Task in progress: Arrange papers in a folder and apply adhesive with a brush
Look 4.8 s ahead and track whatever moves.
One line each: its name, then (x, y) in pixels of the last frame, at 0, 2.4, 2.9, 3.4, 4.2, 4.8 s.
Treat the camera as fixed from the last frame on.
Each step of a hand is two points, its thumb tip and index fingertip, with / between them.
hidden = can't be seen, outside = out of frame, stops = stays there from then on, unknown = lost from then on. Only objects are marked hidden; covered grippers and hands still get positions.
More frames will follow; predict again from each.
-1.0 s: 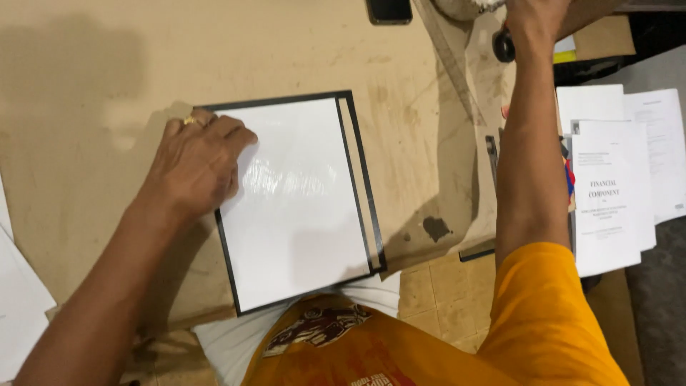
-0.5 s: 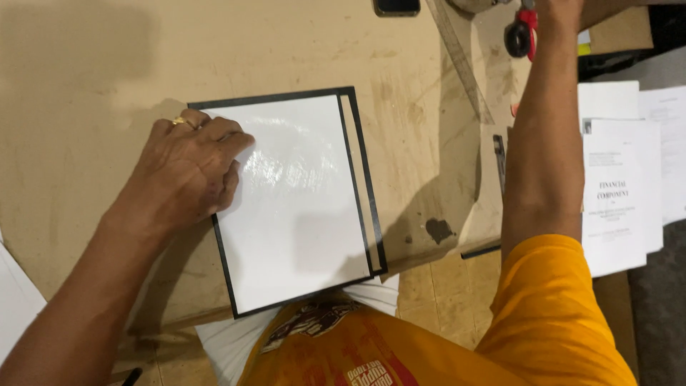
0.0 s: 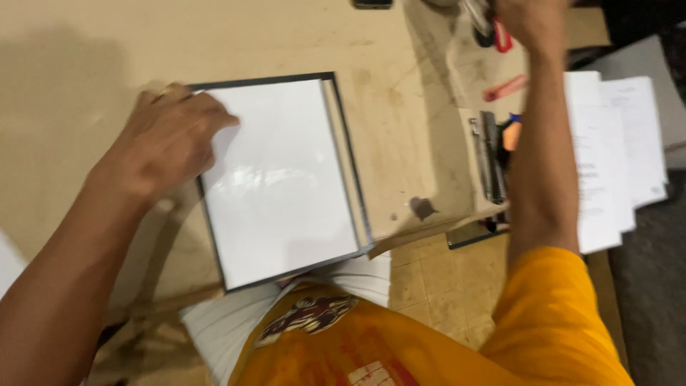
paintbrush with yellow and blue handle: hidden (297, 204) (304, 166) (362, 191) (321, 181) (456, 172)

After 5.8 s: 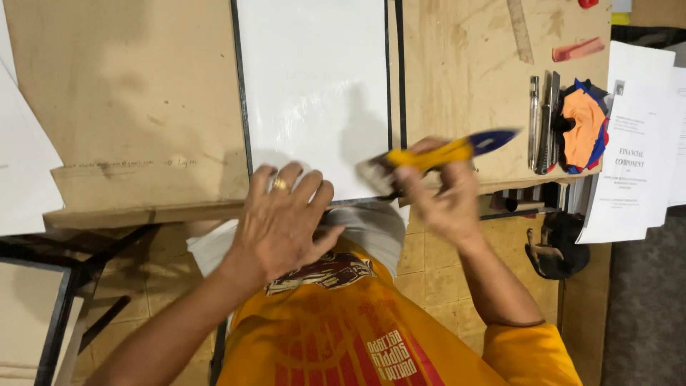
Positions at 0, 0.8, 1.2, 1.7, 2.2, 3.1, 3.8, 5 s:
paintbrush with yellow and blue handle: (434, 158) (386, 51) (371, 57) outside outside outside stops
white Technical Component title sheet (Copy No. 7): (316, 96) (316, 96) (316, 96) (316, 96) (316, 96) (324, 104) hidden (485, 191)
left hand: (341, 224)/(323, 190) (337, 228)/(328, 188) (334, 231)/(332, 193) (327, 221)/(328, 192) (319, 220)/(327, 190) (349, 176)/(328, 180) unknown
right hand: (401, 169)/(408, 152) (377, 71)/(371, 64) (360, 74)/(353, 60) outside outside (562, 2)/outside (490, 136)/(430, 148) (562, 231)/(569, 224)

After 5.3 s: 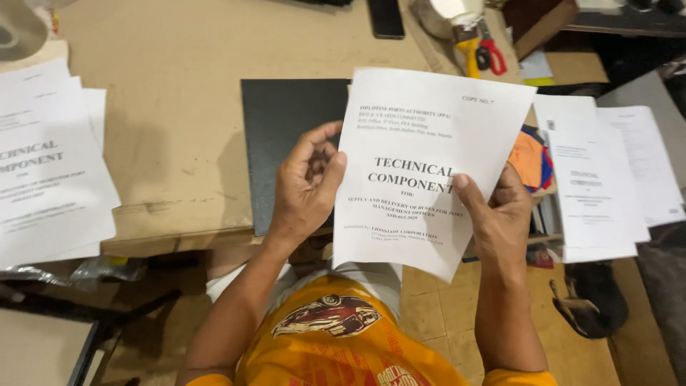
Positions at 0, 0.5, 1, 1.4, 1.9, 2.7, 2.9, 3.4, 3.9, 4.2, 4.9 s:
white Technical Component title sheet (Copy No. 7): (418, 174) (381, 176) (318, 151) (309, 145) (306, 143) (306, 142) (307, 143) (307, 148) stops
left hand: (342, 159)/(336, 127) (318, 150)/(300, 111) (259, 117)/(259, 99) (251, 113)/(246, 87) (252, 120)/(242, 83) (253, 119)/(245, 88) (254, 119)/(243, 87) (261, 118)/(255, 98) (259, 129)/(247, 100) (259, 125)/(247, 99) (263, 125)/(249, 99)
right hand: (459, 177)/(470, 164) (414, 167)/(422, 148) (352, 140)/(361, 139) (345, 140)/(357, 136) (344, 139)/(355, 135) (343, 136)/(353, 131) (344, 137)/(355, 133) (345, 132)/(363, 121) (345, 128)/(351, 117) (347, 123)/(351, 113) (349, 120)/(353, 111)

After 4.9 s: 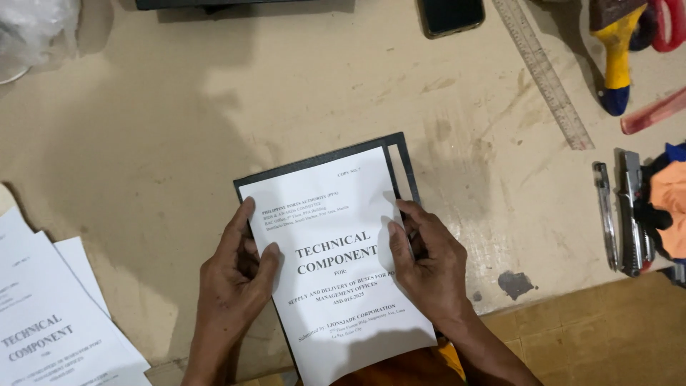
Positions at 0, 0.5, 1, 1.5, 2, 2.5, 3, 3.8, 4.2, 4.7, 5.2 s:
white Technical Component title sheet (Copy No. 7): (336, 264) (329, 271) (336, 264) (336, 261) (337, 261) (337, 262) (339, 263) (338, 264) (333, 261) (329, 251) (333, 263)
left hand: (273, 251)/(248, 201) (272, 251)/(249, 202) (272, 251)/(248, 202) (272, 250)/(248, 202) (273, 252)/(248, 203) (271, 252)/(249, 201) (273, 252)/(249, 201) (271, 254)/(250, 201) (271, 257)/(247, 201) (273, 257)/(246, 200) (302, 320)/(243, 257)
right hand: (392, 230)/(397, 203) (376, 259)/(382, 243) (397, 234)/(397, 219) (394, 228)/(392, 211) (392, 212)/(388, 183) (388, 207)/(385, 175) (392, 199)/(384, 163) (387, 201)/(387, 159) (382, 199)/(383, 154) (398, 205)/(406, 159) (415, 314)/(434, 251)

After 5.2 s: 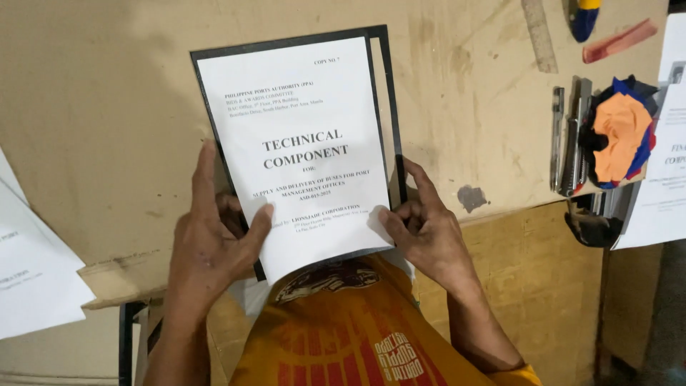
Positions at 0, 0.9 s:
left hand: (269, 210)/(203, 143) (270, 265)/(212, 217)
right hand: (382, 216)/(405, 160) (387, 234)/(411, 193)

